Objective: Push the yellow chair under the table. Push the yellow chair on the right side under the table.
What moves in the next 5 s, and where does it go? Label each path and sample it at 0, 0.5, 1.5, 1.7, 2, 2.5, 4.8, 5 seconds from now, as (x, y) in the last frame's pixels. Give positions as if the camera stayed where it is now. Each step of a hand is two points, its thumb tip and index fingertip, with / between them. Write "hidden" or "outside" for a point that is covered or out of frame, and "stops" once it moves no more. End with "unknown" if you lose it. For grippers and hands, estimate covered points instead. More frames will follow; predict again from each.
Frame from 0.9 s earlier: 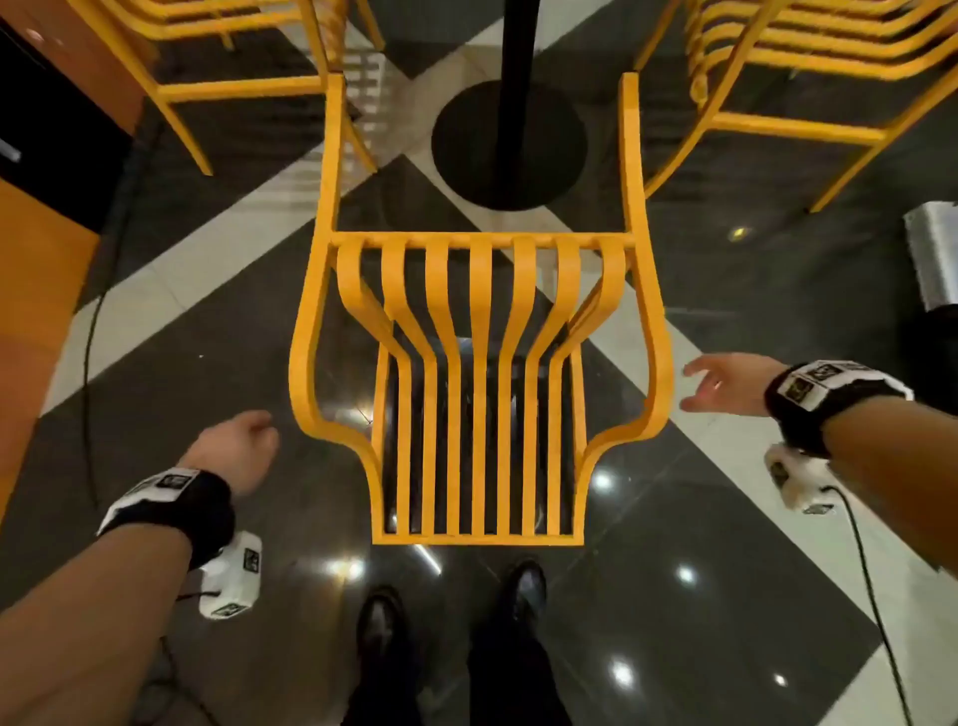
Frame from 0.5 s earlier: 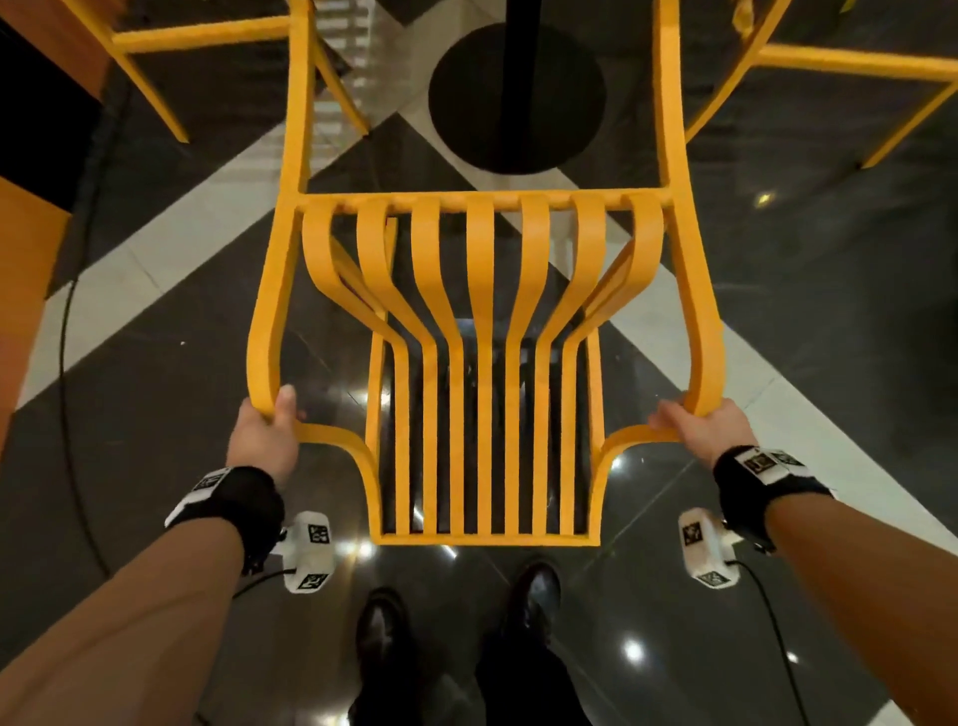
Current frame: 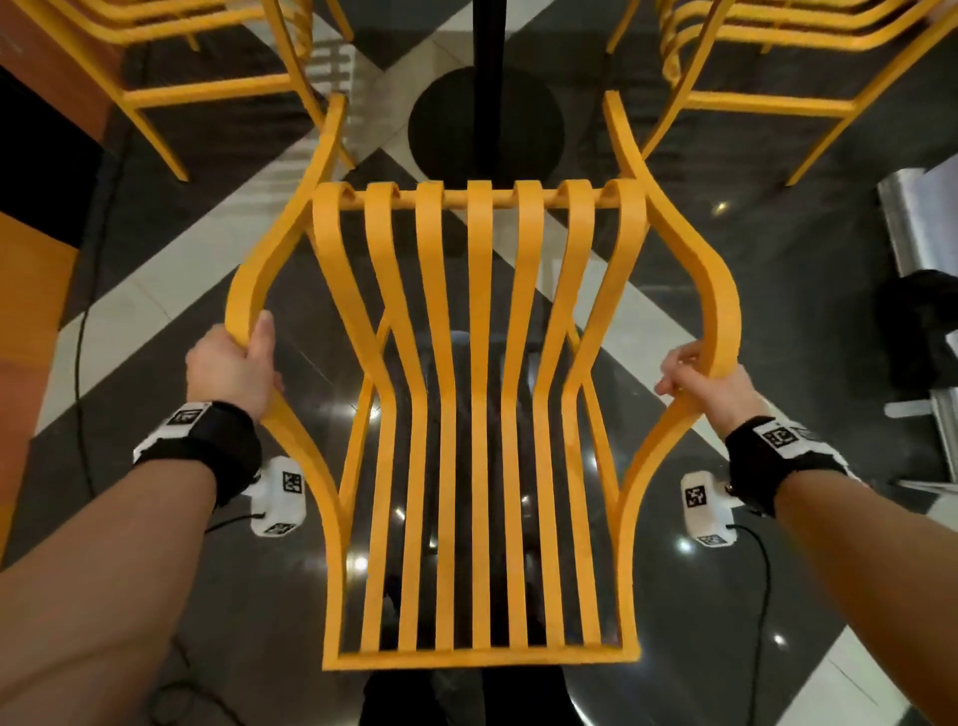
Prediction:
yellow slatted armchair: (481, 392) (489, 427) (493, 437) (500, 427) (510, 395) (516, 244) (551, 91) (551, 91)
left hand: (262, 310)/(264, 355) (253, 384)/(250, 403) (364, 638)/(347, 646) (380, 629)/(360, 639) (393, 589)/(374, 613) (419, 342)/(381, 345) unknown
right hand: (663, 366)/(670, 376) (694, 378)/(721, 385) (735, 305)/(735, 316) (710, 406)/(737, 372) outside/(689, 628) (770, 374)/(740, 356) unknown

